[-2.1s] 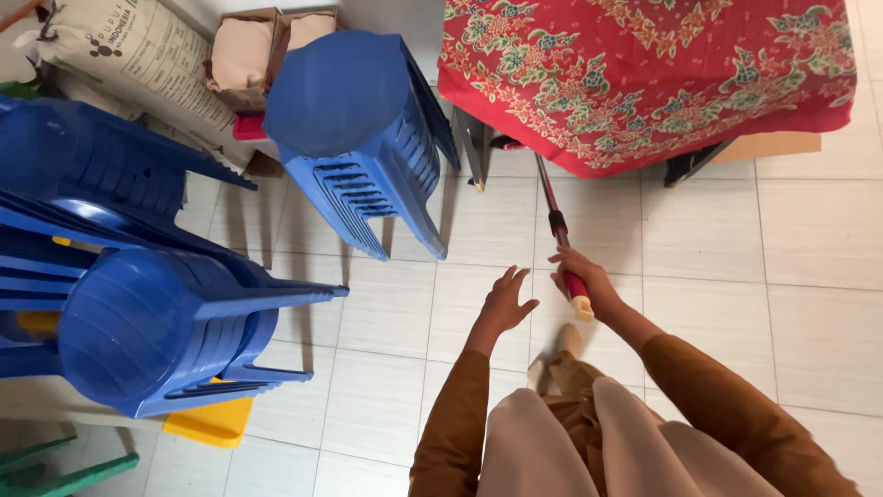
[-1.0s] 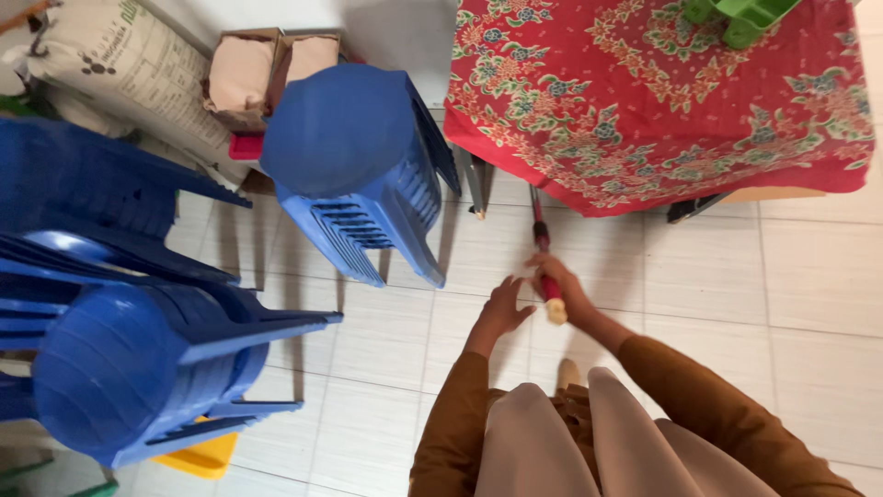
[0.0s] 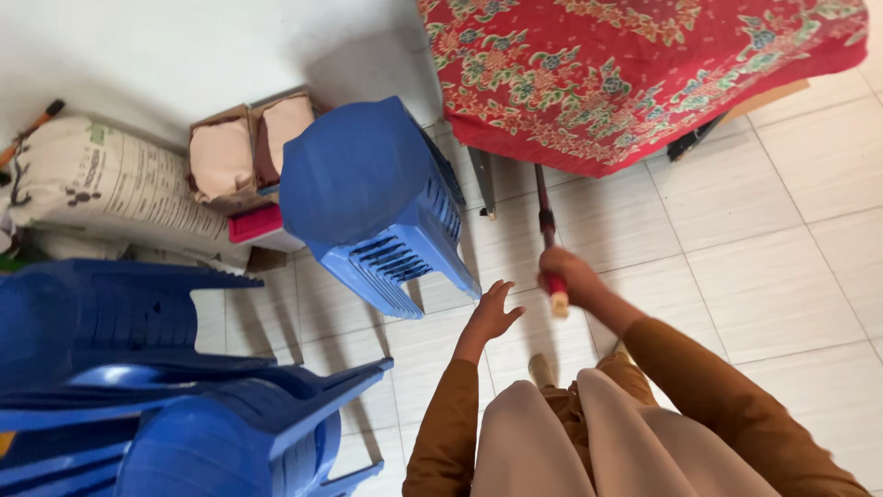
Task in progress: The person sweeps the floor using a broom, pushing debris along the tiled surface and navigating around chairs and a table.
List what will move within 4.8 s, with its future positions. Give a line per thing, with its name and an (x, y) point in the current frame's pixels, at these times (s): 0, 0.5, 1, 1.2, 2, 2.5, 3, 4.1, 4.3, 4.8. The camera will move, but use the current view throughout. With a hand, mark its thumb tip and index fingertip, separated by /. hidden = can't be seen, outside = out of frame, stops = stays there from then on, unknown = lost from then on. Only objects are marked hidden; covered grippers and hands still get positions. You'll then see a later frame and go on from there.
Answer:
broom with red grip and black bristles: (546, 218) (552, 223) (572, 239) (593, 233) (615, 237) (663, 214) (670, 201) (682, 214) (667, 198) (732, 250)
left hand: (524, 311)/(512, 283) (524, 309)/(518, 281) (541, 302)/(537, 272) (555, 299)/(549, 257) (578, 298)/(599, 252) (607, 283)/(607, 248) (637, 289)/(635, 256) (654, 302)/(628, 282) (654, 303)/(629, 282) (689, 287)/(662, 246)
right hand: (539, 280)/(544, 272) (528, 281)/(533, 272) (544, 295)/(550, 287) (560, 300)/(568, 291) (577, 307)/(586, 298) (639, 282)/(646, 274) (646, 269)/(651, 261) (697, 284)/(709, 273) (677, 257)/(684, 247) (755, 331)/(765, 313)

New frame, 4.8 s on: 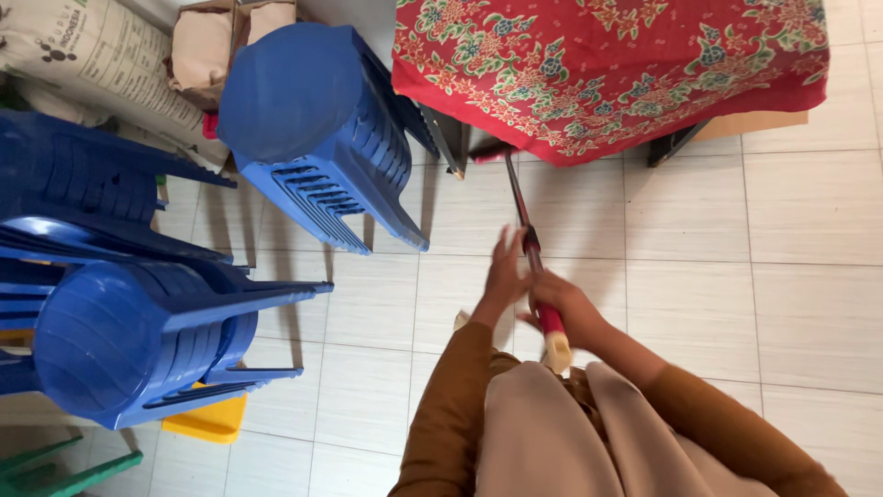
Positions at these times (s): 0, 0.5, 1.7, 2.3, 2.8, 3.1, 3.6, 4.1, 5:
broom with red grip and black bristles: (530, 239) (513, 274) (552, 301) (474, 338) (487, 341) (505, 333) (597, 350) (596, 343) (711, 332)
left hand: (537, 274)/(523, 229) (543, 296)/(530, 299) (572, 327)/(563, 326) (502, 353)/(494, 352) (512, 365)/(507, 362) (529, 348)/(525, 344) (602, 367)/(609, 365) (599, 365)/(597, 363) (690, 351)/(703, 347)
right hand: (520, 316)/(535, 303) (525, 383)/(546, 377) (540, 423)/(556, 426) (481, 457)/(491, 458) (486, 461)/(502, 465) (506, 454)/(518, 455) (578, 468)/(592, 473) (593, 485)/(606, 481) (727, 471)/(750, 476)

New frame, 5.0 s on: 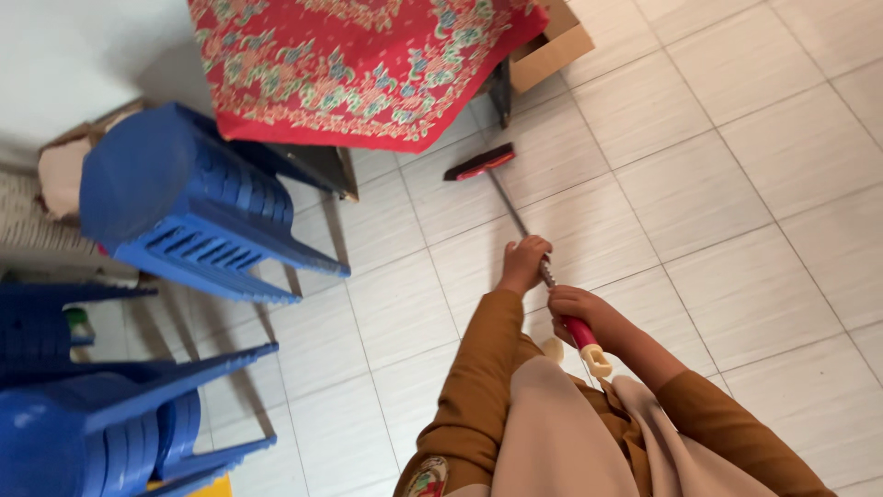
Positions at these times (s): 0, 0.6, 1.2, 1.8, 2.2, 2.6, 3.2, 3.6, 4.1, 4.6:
broom with red grip and black bristles: (526, 235) (498, 224) (510, 213) (521, 210) (448, 231) (443, 235) (530, 212) (557, 216) (555, 216) (534, 210)
left hand: (543, 261)/(549, 253) (516, 254)/(518, 250) (531, 246)/(535, 240) (544, 240)/(544, 237) (479, 252)/(477, 250) (475, 257)/(475, 255) (552, 244)/(552, 240) (585, 263)/(579, 254) (577, 255)/(572, 248) (544, 241)/(549, 236)
right hand: (555, 328)/(565, 322) (523, 317)/(528, 312) (543, 299)/(546, 294) (538, 292)/(545, 286) (487, 311)/(488, 302) (492, 307)/(493, 300) (555, 297)/(562, 291) (576, 312)/(592, 311) (565, 310)/(580, 304) (533, 297)/(539, 293)

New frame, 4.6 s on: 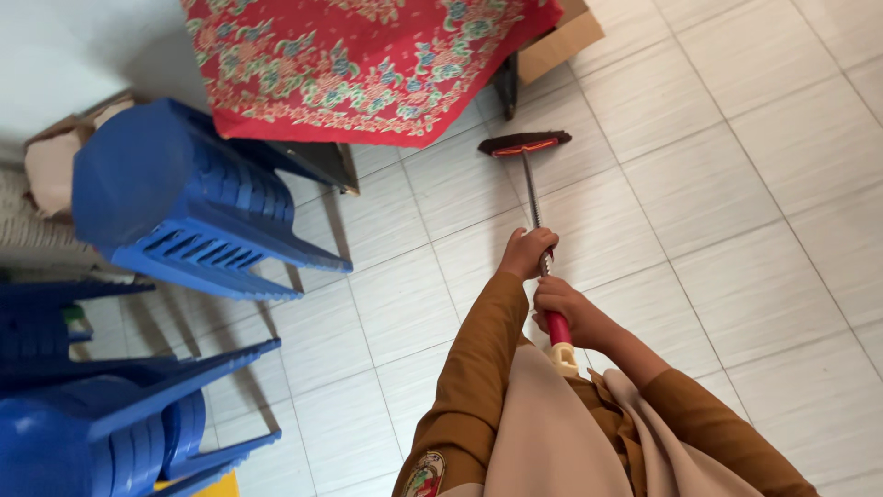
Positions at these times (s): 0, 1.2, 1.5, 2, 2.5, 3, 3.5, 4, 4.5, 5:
broom with red grip and black bristles: (537, 225) (508, 222) (560, 215) (493, 248) (428, 295) (373, 299) (341, 290) (386, 260) (364, 284) (419, 290)
left hand: (546, 254)/(551, 249) (527, 249)/(532, 244) (572, 247)/(575, 245) (515, 269)/(513, 269) (466, 306)/(462, 309) (422, 303)/(417, 311) (395, 302)/(389, 304) (430, 282)/(424, 279) (408, 295)/(403, 297) (465, 301)/(455, 294)
right hand: (536, 320)/(543, 316) (542, 313)/(551, 307) (576, 312)/(586, 306) (533, 344)/(537, 337) (503, 376)/(502, 370) (428, 377)/(430, 372) (383, 374)/(385, 368) (390, 350)/(387, 347) (387, 375)/(387, 368) (471, 371)/(480, 360)

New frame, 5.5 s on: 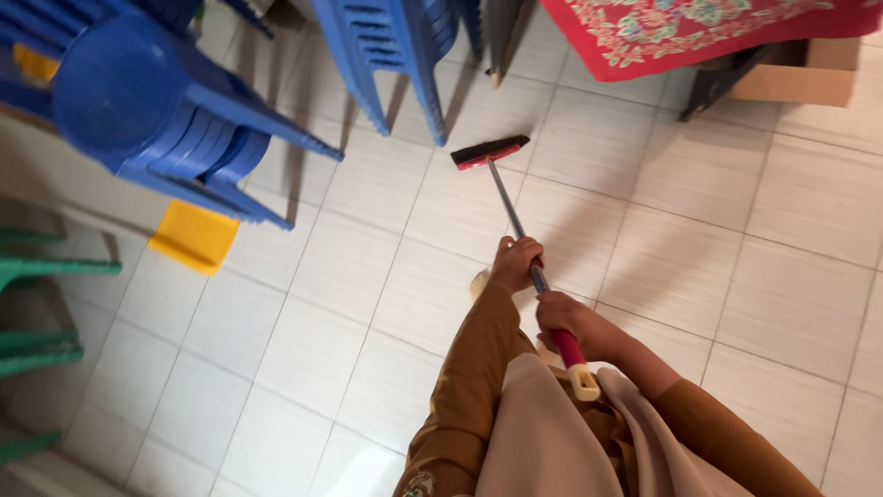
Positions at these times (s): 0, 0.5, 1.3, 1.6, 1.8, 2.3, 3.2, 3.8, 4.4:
broom with red grip and black bristles: (520, 235) (472, 262) (429, 226) (448, 227) (450, 233) (428, 229) (437, 241) (383, 260) (367, 248)
left hand: (538, 265)/(537, 263) (503, 281)/(502, 280) (470, 253)/(454, 230) (487, 234)/(479, 242) (491, 241)/(486, 248) (462, 244)/(461, 240) (491, 246)/(484, 258) (425, 265)/(424, 271) (419, 253)/(416, 239)
right hand: (542, 337)/(553, 335) (540, 354)/(552, 346) (477, 285)/(479, 273) (494, 296)/(509, 282) (505, 315)/(520, 296) (478, 300)/(485, 283) (501, 313)/(514, 297) (426, 329)/(434, 317) (404, 315)/(409, 308)

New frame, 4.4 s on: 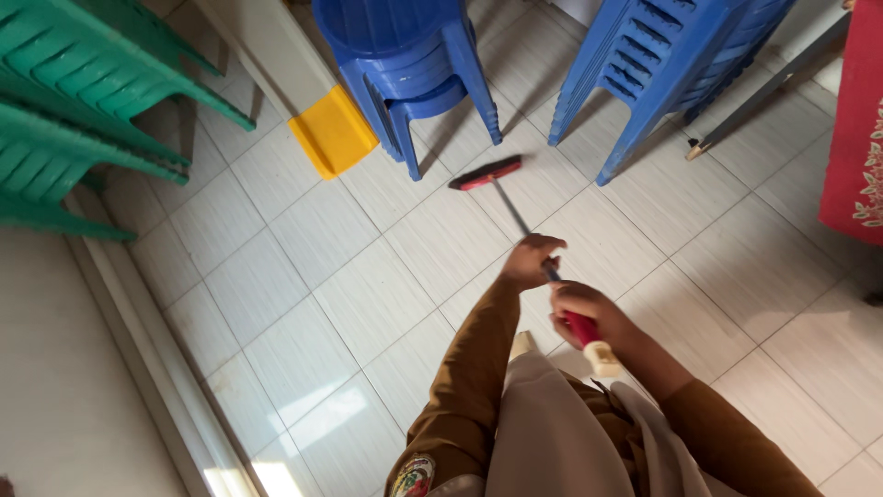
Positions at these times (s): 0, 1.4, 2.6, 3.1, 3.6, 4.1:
broom with red grip and black bristles: (527, 232) (491, 327) (457, 330) (447, 316) (471, 317) (519, 329)
left hand: (556, 258)/(564, 245) (523, 335)/(519, 331) (490, 333)/(488, 325) (482, 329)/(482, 321) (506, 321)/(498, 325) (545, 326)/(540, 333)
right hand: (548, 322)/(563, 322) (540, 433)/(554, 427) (494, 426)/(491, 422) (483, 422)/(492, 417) (509, 402)/(516, 396) (576, 415)/(584, 399)

